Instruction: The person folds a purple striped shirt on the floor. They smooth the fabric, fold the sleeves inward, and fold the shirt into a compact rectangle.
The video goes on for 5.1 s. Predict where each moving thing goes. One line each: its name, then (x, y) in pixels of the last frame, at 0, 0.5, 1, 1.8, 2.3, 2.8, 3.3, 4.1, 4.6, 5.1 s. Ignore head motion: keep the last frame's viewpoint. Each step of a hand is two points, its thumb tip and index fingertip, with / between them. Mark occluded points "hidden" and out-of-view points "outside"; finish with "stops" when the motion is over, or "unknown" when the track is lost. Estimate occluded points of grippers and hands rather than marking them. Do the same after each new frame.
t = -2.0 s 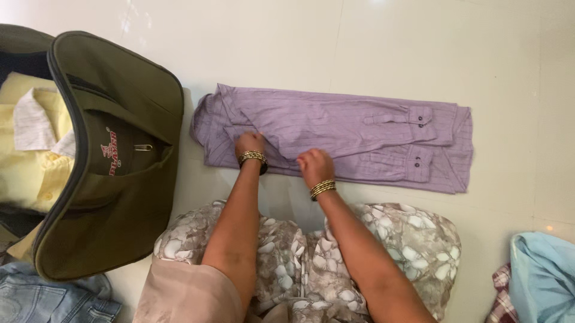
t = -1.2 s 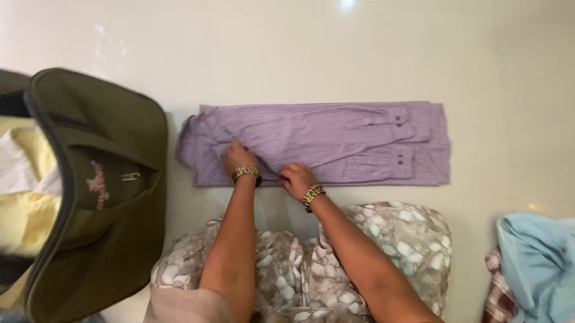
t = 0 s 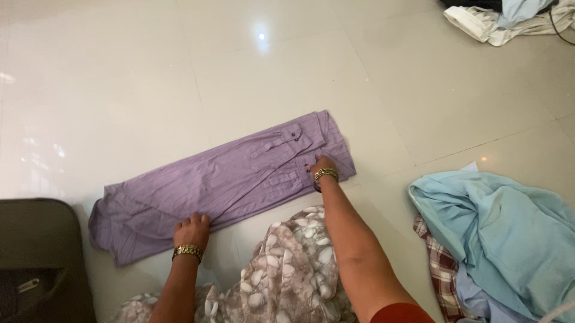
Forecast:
purple striped shirt: (225, 187) (232, 185) (233, 183) (231, 178) (225, 190) (228, 182) (234, 180) (234, 177) (231, 185) (242, 180)
left hand: (203, 225)/(202, 223) (205, 225)/(205, 221) (202, 225)/(201, 220) (200, 212)/(200, 210) (196, 226)/(198, 222) (204, 223)/(205, 218) (202, 224)/(202, 218) (201, 222)/(203, 219) (193, 202)/(195, 201) (190, 190)/(178, 177)
right hand: (308, 167)/(318, 160) (313, 161)/(318, 158) (318, 159)/(321, 158) (294, 190)/(295, 182) (312, 174)/(316, 170) (311, 162)/(321, 156) (305, 164)/(313, 160) (315, 160)/(322, 155) (293, 153)/(296, 147) (195, 190)/(194, 176)

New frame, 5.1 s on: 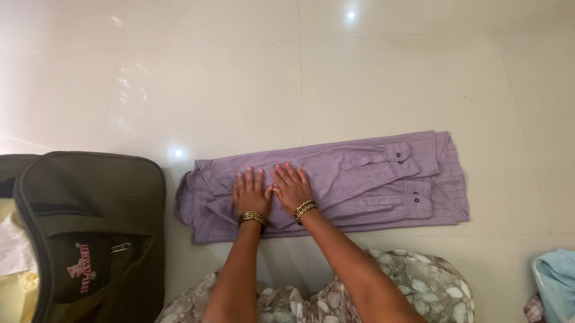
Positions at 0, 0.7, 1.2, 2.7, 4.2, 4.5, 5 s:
purple striped shirt: (323, 188) (300, 185) (305, 193) (295, 198) (270, 193) (276, 186) (280, 185)
left hand: (270, 186)/(259, 170) (329, 194)/(323, 173) (305, 211)/(295, 188) (313, 242)/(308, 216) (306, 200)/(292, 190) (312, 211)/(288, 193) (324, 206)/(306, 190)
right hand: (274, 187)/(274, 172) (324, 195)/(327, 172) (385, 191)/(394, 169) (398, 169)/(405, 174) (378, 200)/(380, 192) (365, 201)/(370, 196) (367, 195)/(378, 193)

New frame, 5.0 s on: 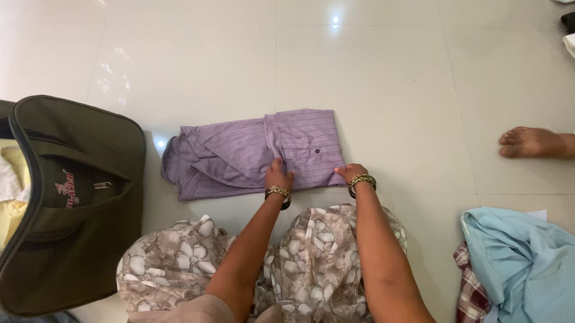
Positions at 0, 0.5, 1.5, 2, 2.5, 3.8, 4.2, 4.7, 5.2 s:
purple striped shirt: (256, 154) (258, 154) (249, 152) (246, 160) (251, 158) (247, 159) (251, 156) (244, 159) (264, 158)
left hand: (293, 174)/(279, 160) (279, 172)/(276, 169) (291, 169)/(281, 155) (276, 149)/(271, 151) (276, 152)/(273, 154) (293, 135)/(291, 120) (280, 133)/(273, 118) (290, 159)/(284, 141) (263, 178)/(252, 157)
right hand: (335, 171)/(346, 172) (348, 170)/(355, 167) (327, 158)/(328, 153) (321, 151)/(319, 145) (283, 154)/(282, 154) (288, 133)/(292, 122) (315, 128)/(327, 116) (306, 155)/(313, 140) (336, 156)/(348, 155)

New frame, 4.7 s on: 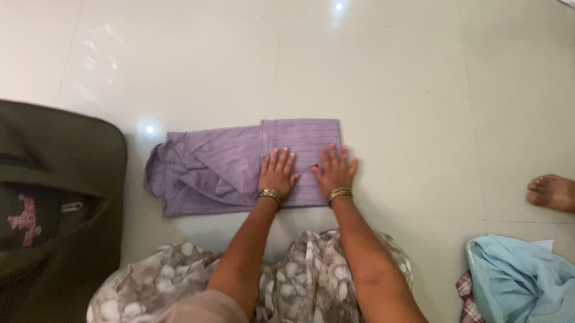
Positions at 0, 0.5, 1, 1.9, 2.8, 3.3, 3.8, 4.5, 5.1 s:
purple striped shirt: (246, 168) (268, 168) (310, 167) (276, 167) (283, 171) (283, 175) (285, 178) (291, 169) (286, 173)
left hand: (297, 172)/(291, 151) (267, 194)/(257, 169) (283, 198)/(277, 181) (234, 171)/(236, 174) (291, 210)/(286, 199) (242, 157)/(240, 156) (253, 140)/(252, 144) (244, 128)/(238, 120) (268, 151)/(258, 133)
right hand: (314, 167)/(322, 151) (347, 170)/(359, 170) (389, 166)/(395, 161) (244, 177)/(241, 166) (328, 195)/(327, 182) (324, 159)/(325, 155) (321, 139)/(326, 143) (333, 127)/(337, 121) (297, 147)/(309, 130)

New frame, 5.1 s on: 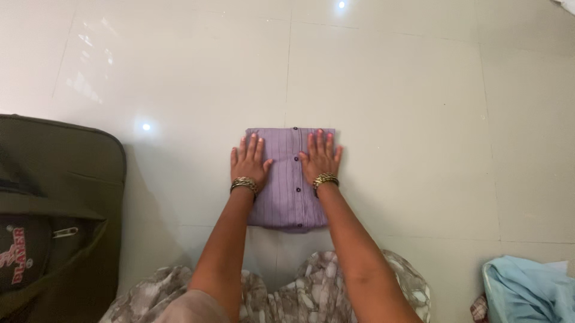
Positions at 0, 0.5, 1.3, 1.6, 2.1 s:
purple striped shirt: (290, 179) (289, 170) (292, 169) (297, 165) (295, 170)
left hand: (271, 157)/(260, 137) (286, 182)/(280, 160) (271, 207)/(256, 187) (262, 197)/(250, 189) (260, 184)/(256, 185)
right hand: (301, 152)/(313, 133) (287, 178)/(293, 158) (314, 202)/(319, 184) (336, 195)/(345, 187) (337, 186)/(338, 185)

